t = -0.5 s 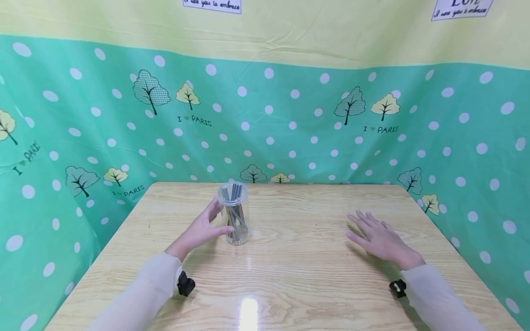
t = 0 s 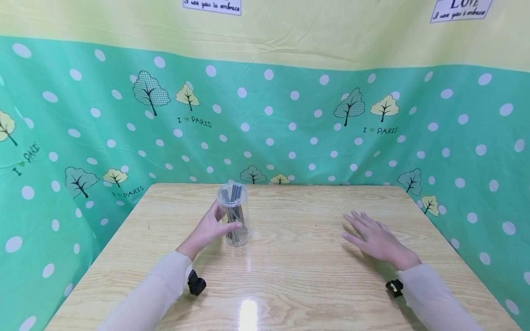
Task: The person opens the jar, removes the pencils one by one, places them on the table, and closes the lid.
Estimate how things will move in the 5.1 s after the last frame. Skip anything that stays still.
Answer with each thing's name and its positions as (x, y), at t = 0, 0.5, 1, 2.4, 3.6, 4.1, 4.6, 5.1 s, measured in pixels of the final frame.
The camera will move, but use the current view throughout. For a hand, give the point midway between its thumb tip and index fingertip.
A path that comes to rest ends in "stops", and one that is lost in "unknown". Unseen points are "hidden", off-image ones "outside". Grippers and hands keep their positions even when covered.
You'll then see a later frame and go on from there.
right hand: (344, 226) (331, 222) (310, 218) (238, 196) (218, 196) (220, 196) (226, 195) (224, 196)

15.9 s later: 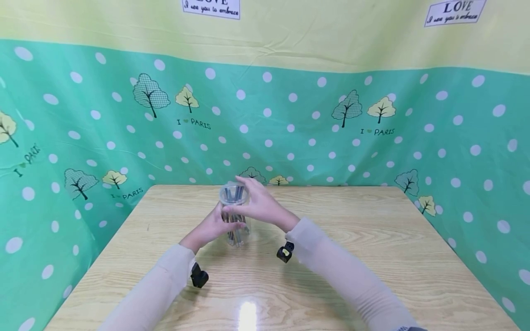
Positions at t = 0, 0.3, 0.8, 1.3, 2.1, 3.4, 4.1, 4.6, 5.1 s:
clear round plastic jar lid: (234, 194) (234, 194) (235, 192) (235, 190) (243, 196) (254, 258) (250, 263) stops

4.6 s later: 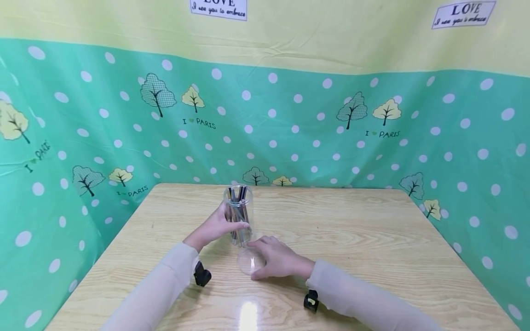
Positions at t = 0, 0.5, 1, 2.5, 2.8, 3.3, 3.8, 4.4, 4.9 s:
right hand: (245, 263) (249, 257) (254, 236) (239, 201) stops

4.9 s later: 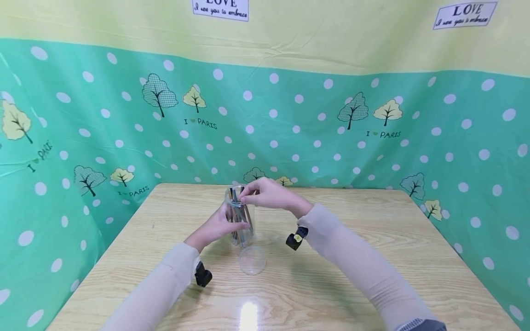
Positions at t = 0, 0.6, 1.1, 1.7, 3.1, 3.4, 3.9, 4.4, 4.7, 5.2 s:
red striped pencil: (247, 213) (248, 210) (246, 196) (256, 176) (293, 178) (296, 188) (298, 207) (295, 232) (295, 238) (296, 242)
right hand: (236, 202) (237, 192) (242, 170) (262, 148) (293, 136) (294, 149) (293, 173) (290, 199) (289, 207) (289, 216)

